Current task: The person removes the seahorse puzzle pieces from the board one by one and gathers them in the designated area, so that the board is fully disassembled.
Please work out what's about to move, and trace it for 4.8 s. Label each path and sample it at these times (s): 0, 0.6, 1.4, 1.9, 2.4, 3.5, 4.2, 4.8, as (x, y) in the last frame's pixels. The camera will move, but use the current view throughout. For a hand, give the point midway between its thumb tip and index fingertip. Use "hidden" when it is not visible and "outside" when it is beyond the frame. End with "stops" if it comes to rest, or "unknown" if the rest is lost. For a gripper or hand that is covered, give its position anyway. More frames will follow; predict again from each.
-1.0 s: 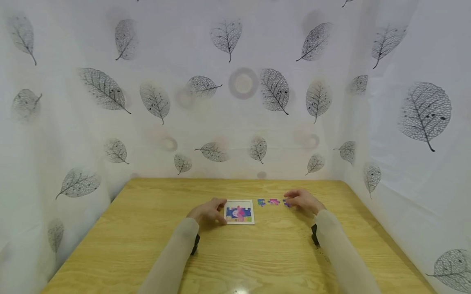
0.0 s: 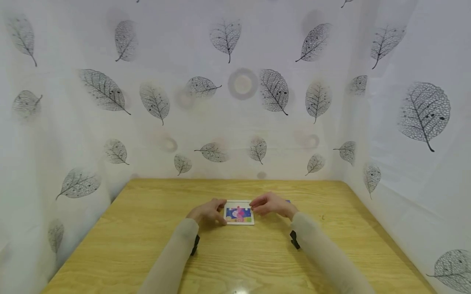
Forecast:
right hand: (253, 208) (241, 211) (233, 209) (231, 211) (231, 212) (230, 209) (230, 207) (233, 204)

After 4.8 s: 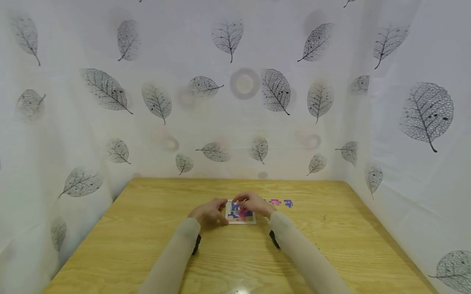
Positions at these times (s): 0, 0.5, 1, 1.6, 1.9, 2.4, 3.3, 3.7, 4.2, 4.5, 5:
blue and white puzzle piece: (235, 207) (242, 205) (248, 205) (258, 205) (262, 206) (265, 211) stops
right hand: (234, 203) (242, 202) (248, 203) (259, 203) (262, 205) (266, 210) (264, 213) (265, 214) (265, 214) (265, 212) (258, 208)

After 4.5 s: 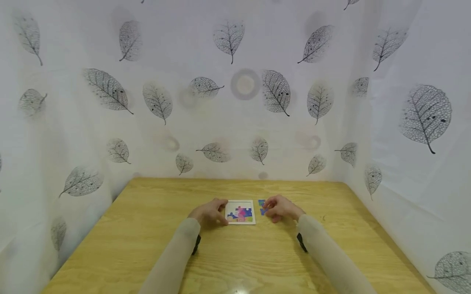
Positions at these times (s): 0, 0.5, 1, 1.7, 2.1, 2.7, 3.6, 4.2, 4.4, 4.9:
right hand: (265, 212) (257, 208) (246, 209) (241, 211) (239, 214) (239, 214) (238, 213) (238, 209) (238, 209) (239, 205)

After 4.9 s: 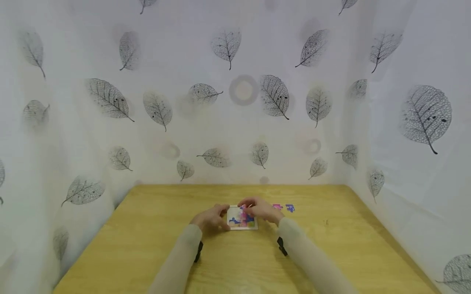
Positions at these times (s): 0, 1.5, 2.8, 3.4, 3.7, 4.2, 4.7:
pink seahorse body puzzle piece: (244, 212) (275, 210) (279, 215) stops
right hand: (240, 209) (272, 206) (276, 216) (276, 217) (276, 216) (277, 217) (277, 213)

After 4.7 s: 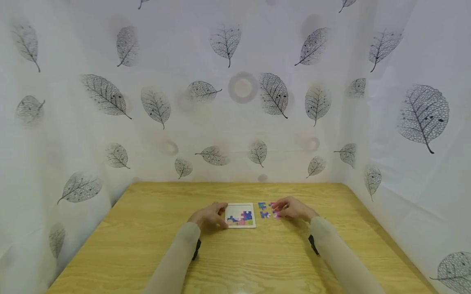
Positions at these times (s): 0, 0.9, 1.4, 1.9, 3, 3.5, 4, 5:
right hand: (275, 211) (254, 215) (248, 217) (246, 217) (245, 217) (245, 216) (245, 216) (248, 211)

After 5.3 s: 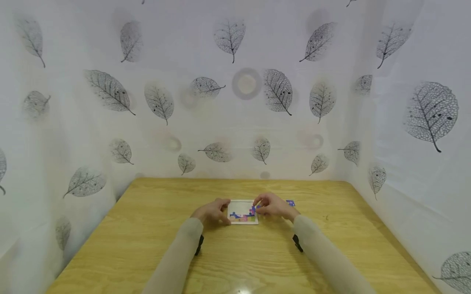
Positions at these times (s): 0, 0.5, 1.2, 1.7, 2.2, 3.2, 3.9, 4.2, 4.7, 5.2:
dark blue and purple puzzle piece: (254, 210) (259, 210) (270, 211) (280, 210) (288, 210) (292, 211) (292, 212) (292, 212) (291, 211) hidden
right hand: (254, 209) (259, 209) (270, 209) (279, 209) (287, 207) (293, 209) (292, 212) (292, 213) (289, 209) (267, 214)

